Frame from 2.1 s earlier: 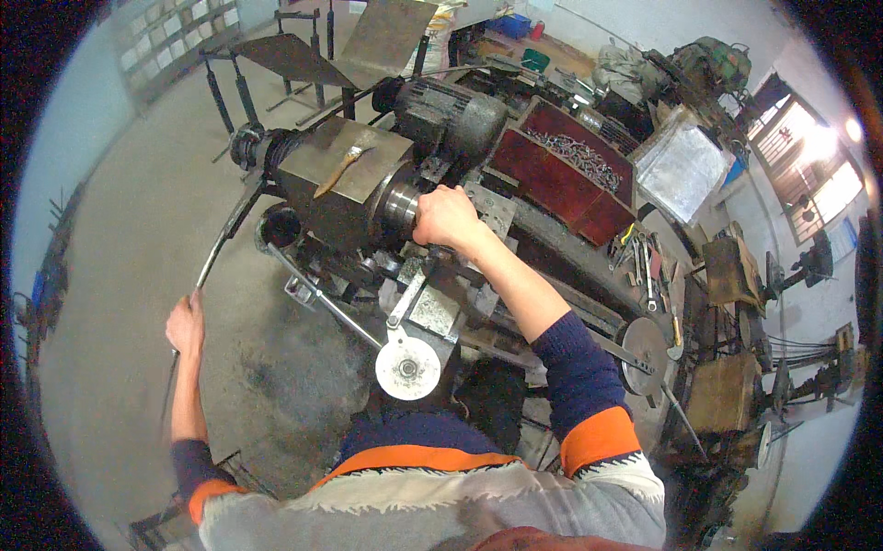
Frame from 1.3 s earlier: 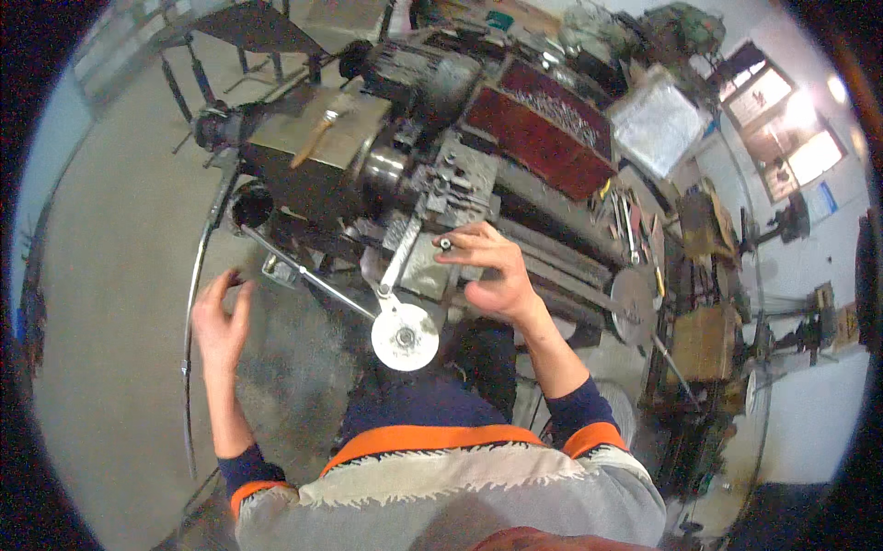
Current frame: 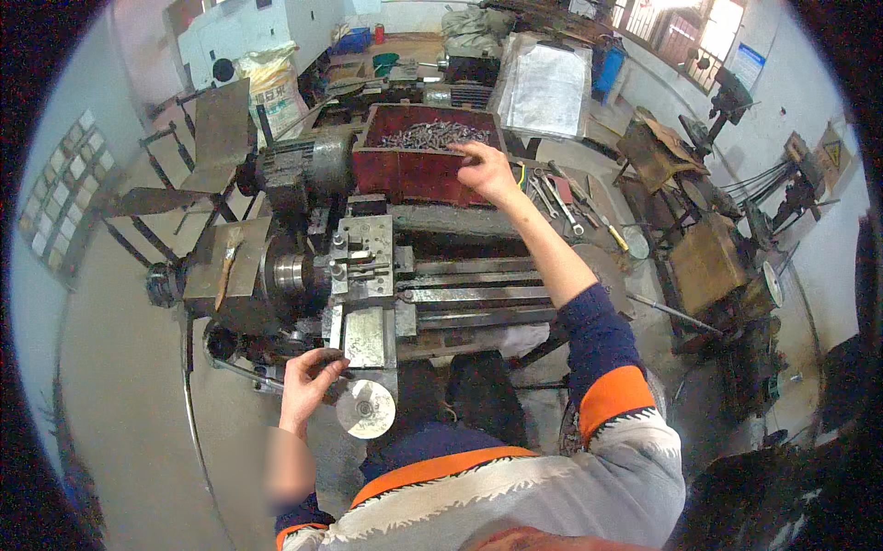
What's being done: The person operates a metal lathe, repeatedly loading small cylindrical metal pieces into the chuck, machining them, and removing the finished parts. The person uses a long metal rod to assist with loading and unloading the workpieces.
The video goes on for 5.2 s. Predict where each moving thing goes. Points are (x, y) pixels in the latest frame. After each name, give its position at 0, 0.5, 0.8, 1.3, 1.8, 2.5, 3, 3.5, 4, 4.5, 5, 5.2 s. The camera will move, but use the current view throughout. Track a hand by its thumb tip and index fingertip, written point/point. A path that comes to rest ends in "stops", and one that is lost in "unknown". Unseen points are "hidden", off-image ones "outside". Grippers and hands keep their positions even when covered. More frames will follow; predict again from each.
long metal rod lever: (188, 393) (188, 393) (188, 393) (188, 393) (188, 393) (188, 393) (188, 393) (194, 416) (160, 409) (159, 395) stops
small cylindrical metal piece: hidden hidden hidden hidden (532, 342) (381, 350) (321, 276) (317, 273) (322, 275) (313, 274) stops
left hand: (339, 365)/(341, 358) (285, 358)/(282, 351) (293, 358)/(287, 352) (288, 354)/(280, 347) (339, 340)/(334, 331) (385, 353)/(382, 360) (229, 373)/(222, 365) (212, 453)/(204, 457) (154, 445)/(152, 444) (190, 391)/(184, 384) (251, 384)/(249, 379) (238, 378)/(235, 377)
right hand: (463, 178)/(453, 157) (544, 350)/(544, 333) (618, 413)/(622, 407) (605, 406)/(613, 399) (535, 375)/(529, 344) (422, 372)/(392, 358) (348, 287)/(334, 279) (338, 280)/(329, 272) (340, 280)/(339, 269) (355, 275)/(334, 261) (593, 290)/(592, 274) (648, 311)/(652, 297)

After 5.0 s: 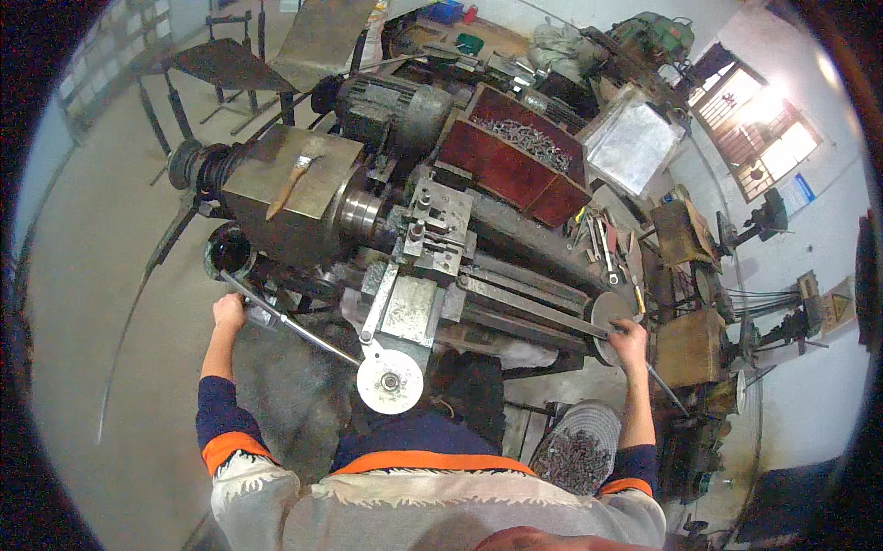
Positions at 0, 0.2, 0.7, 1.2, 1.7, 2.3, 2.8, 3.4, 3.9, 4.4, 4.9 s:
left hand: (240, 308)/(238, 302) (231, 298)/(226, 296) (230, 260)/(230, 269) (233, 263)/(224, 261) (230, 265)/(222, 263) (198, 371)/(192, 371) (199, 365)/(192, 361) (190, 384)/(189, 385) (247, 309)/(237, 301) (256, 313)/(250, 305) (136, 291)/(128, 289)
right hand: (611, 336)/(615, 321) (640, 371)/(647, 360) (634, 397)/(640, 393) (617, 412)/(622, 412) (616, 410)/(623, 413) (629, 401)/(635, 405) (620, 411)/(626, 418) (647, 381)/(654, 381) (602, 401)/(615, 390) (615, 367)/(620, 357) (419, 224)/(410, 208)

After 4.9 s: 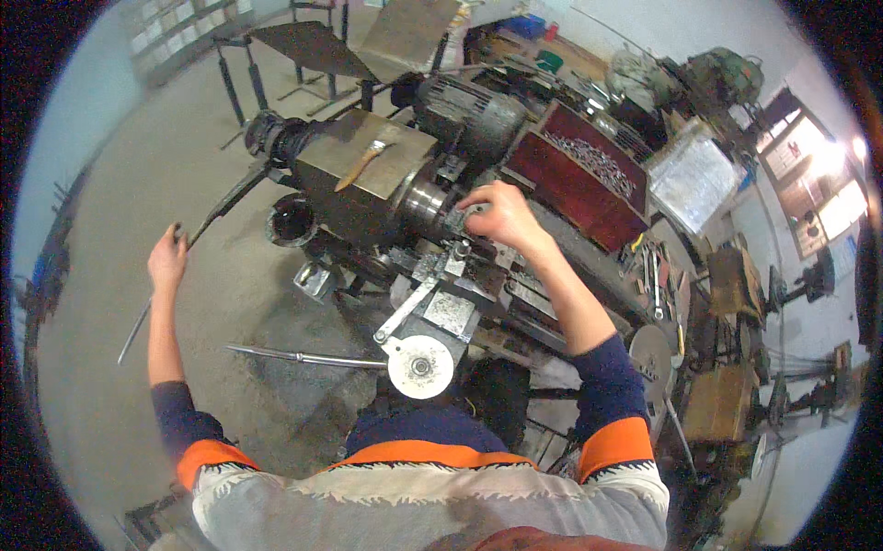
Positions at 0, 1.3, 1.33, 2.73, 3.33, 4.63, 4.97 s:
steel tool slide with tool posts: (476, 255) (476, 255) (476, 255) (476, 255) (476, 255) (486, 244) (488, 232)
small cylindrical metal piece: (454, 211) (435, 252) (440, 247) hidden hidden hidden hidden
left hand: (191, 242)/(184, 238) (418, 258)/(419, 262) (408, 258)/(409, 261) (238, 244)/(236, 233) (273, 290)/(275, 277) (234, 302)/(231, 298) (290, 230)/(285, 226)
right hand: (476, 224)/(470, 209) (455, 274)/(442, 255) (456, 269)/(442, 249) (496, 229)/(491, 210) (660, 374)/(666, 367) (649, 434)/(656, 437) (654, 431)/(661, 434)

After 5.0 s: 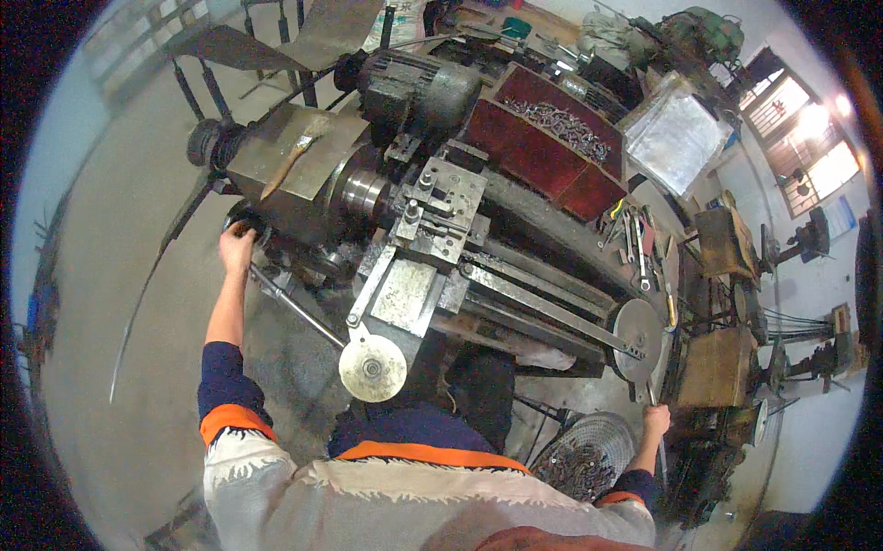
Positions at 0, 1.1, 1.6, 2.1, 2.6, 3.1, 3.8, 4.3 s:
long metal rod lever: (155, 264) (155, 264) (155, 264) (155, 264) (158, 262) (189, 273) (184, 282) (184, 282)
small cylindrical metal piece: hidden hidden hidden hidden hidden (401, 237) (485, 331) (493, 310)
left hand: (245, 233)/(240, 229) (238, 228)/(242, 229) (274, 274)/(263, 278) (262, 288)/(256, 284) (155, 288)/(140, 284) (205, 308)/(189, 297) (478, 340)/(491, 324) (443, 316)/(452, 305)
right hand: (648, 408)/(655, 411) (656, 397)/(674, 391) (602, 416)/(611, 408) (614, 334)/(622, 315) (384, 217)/(388, 205) (421, 267)/(406, 242) (498, 374)/(480, 349) (510, 344)/(498, 321)

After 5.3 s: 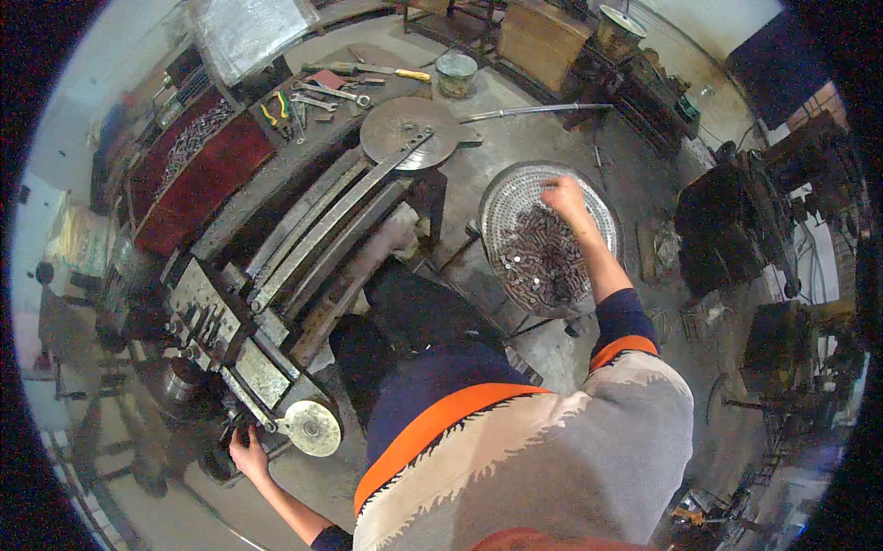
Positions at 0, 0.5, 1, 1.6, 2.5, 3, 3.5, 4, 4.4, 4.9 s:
long metal rod lever: (241, 537) (241, 537) (241, 537) (241, 537) (241, 537) (260, 540) outside (237, 550) stops
feed lever with grey steel disc: (410, 134) (410, 134) (410, 134) (410, 134) (410, 134) (410, 134) (410, 134) (410, 134) (410, 134) (437, 118)
small cylindrical metal piece: hidden hidden (524, 203) (275, 380) (193, 366) (194, 362) (195, 359) (184, 374) stops
left hand: (249, 428)/(237, 428) (244, 429)/(232, 430) (254, 445)/(247, 440) (280, 371)/(276, 372) (218, 492)/(203, 487) outside outside (246, 523)/(239, 521) (261, 467)/(260, 465) (227, 483)/(236, 478)
right hand: (544, 196)/(544, 185) (537, 216)/(540, 208) (524, 209)/(524, 202) (328, 378)/(286, 379) (208, 353)/(195, 353) (206, 351)/(198, 349) (206, 348)/(200, 343) (206, 349)/(188, 353) (348, 184)/(325, 176) (529, 120)/(530, 110)

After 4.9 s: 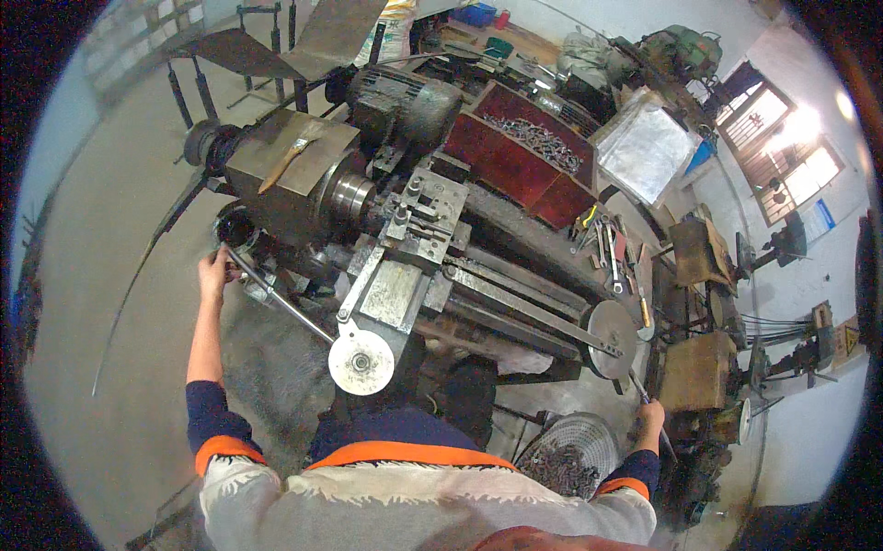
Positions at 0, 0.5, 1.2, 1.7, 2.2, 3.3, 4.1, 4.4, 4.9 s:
long metal rod lever: (143, 262) (143, 262) (143, 262) (143, 262) (143, 262) (143, 262) (143, 262) (140, 267) (187, 262)
steel tool slide with tool posts: (424, 219) (421, 217) (424, 214) (422, 229) (412, 230) (414, 241) stops
left hand: (223, 245)/(228, 254) (240, 243)/(237, 244) (239, 245)/(239, 247) (192, 324)/(192, 324) (190, 332)/(184, 329) (248, 283)/(240, 277) (250, 282)/(244, 275) (128, 268)/(122, 268) (188, 299)/(173, 294)
right hand: (641, 408)/(648, 404) (613, 433)/(620, 435) (615, 428)/(620, 433) (628, 419)/(634, 424) (616, 431)/(618, 440) (600, 412)/(617, 402) (554, 281)/(560, 260) (388, 205)/(385, 198) (389, 212)/(386, 203)

